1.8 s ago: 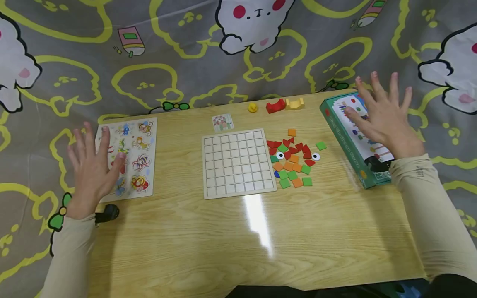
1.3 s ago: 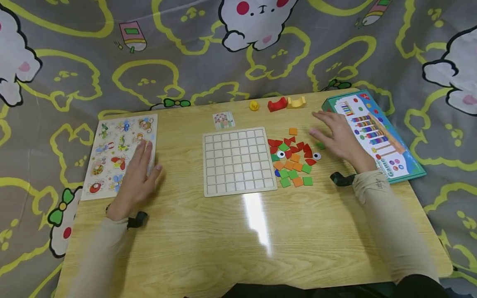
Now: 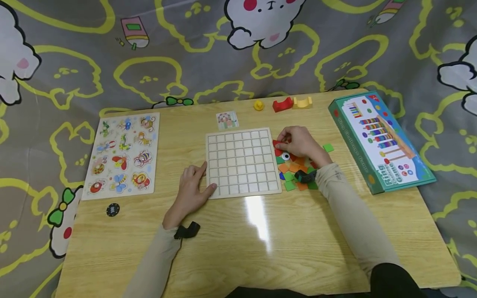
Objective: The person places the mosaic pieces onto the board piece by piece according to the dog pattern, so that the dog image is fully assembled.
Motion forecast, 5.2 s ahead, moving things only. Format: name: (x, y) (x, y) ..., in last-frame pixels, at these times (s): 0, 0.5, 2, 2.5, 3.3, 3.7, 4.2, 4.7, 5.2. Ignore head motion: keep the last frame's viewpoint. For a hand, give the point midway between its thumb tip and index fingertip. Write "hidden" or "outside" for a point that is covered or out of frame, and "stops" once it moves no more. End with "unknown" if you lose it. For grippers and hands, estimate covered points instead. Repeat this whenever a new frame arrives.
red quarter-circle tile: (277, 142) (282, 132) (222, 133) (221, 137) stops
right hand: (285, 144) (287, 130) (231, 133) (229, 137) (230, 138) (243, 131) (302, 122) (307, 131) (308, 123)

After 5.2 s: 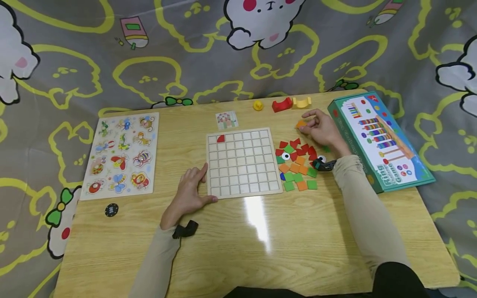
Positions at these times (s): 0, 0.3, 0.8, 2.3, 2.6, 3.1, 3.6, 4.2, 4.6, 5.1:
orange square tile: (301, 124) (286, 121) (250, 127) (229, 137) stops
red quarter-circle tile: (293, 144) (293, 144) (293, 144) (293, 144) (293, 144) (293, 144) (293, 144) (294, 143) (297, 133) (282, 130)
right hand: (307, 123) (293, 120) (258, 127) (237, 137) (255, 131) (298, 141) (300, 145) (301, 145) (303, 136) (287, 131)

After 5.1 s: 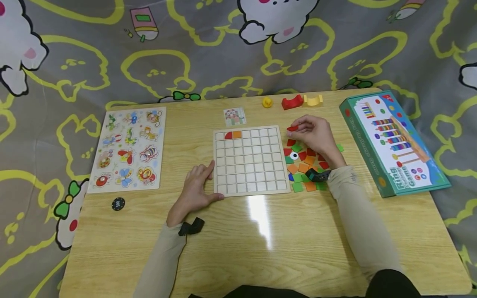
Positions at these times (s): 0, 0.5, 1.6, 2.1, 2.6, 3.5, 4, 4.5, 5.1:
red quarter-circle tile: (292, 128) (276, 121) (245, 133) stops
green square tile: (297, 148) (297, 148) (297, 148) (297, 148) (297, 148) (297, 148) (297, 148) (301, 147) (307, 146)
right hand: (297, 130) (282, 122) (253, 134) (253, 134) (257, 131) (301, 142) (306, 141) (305, 152) (305, 148)

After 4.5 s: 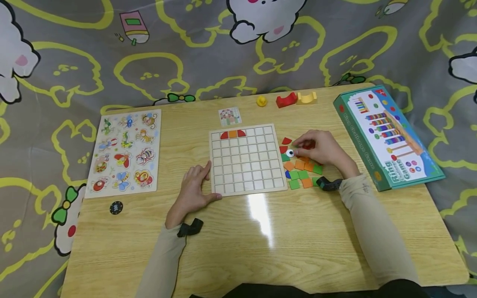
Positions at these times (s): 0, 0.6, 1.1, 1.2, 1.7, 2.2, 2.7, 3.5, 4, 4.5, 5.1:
red quarter-circle tile: (286, 141) (286, 141) (283, 139) (283, 139) (282, 135) (277, 123) (264, 118) (224, 136) (217, 142) stops
right hand: (300, 149) (300, 145) (291, 139) (290, 139) (291, 133) (282, 123) (268, 113) (234, 136) (224, 142) stops

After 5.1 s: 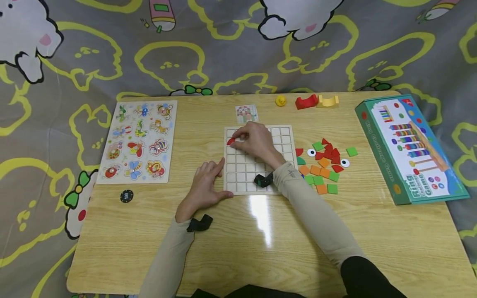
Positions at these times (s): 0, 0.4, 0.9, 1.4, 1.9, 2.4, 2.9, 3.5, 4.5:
green square tile: (318, 146) (318, 146) (318, 146) (319, 145) (316, 135) (278, 133) (240, 141) (232, 149) (231, 150)
right hand: (240, 141) (268, 140) (324, 143) (327, 145) (321, 133) (285, 134) (249, 143) (239, 150) (257, 147)

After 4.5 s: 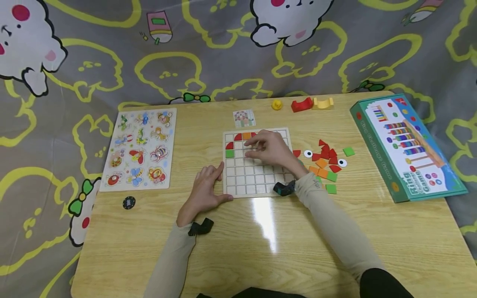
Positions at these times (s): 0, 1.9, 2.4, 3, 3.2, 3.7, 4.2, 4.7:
red quarter-circle tile: (297, 153) (301, 141) (280, 139) (240, 153) (234, 157) (230, 162) stops
right hand: (254, 150) (309, 141) (288, 138) (248, 152) (242, 157) (238, 161) (237, 161) (242, 157)

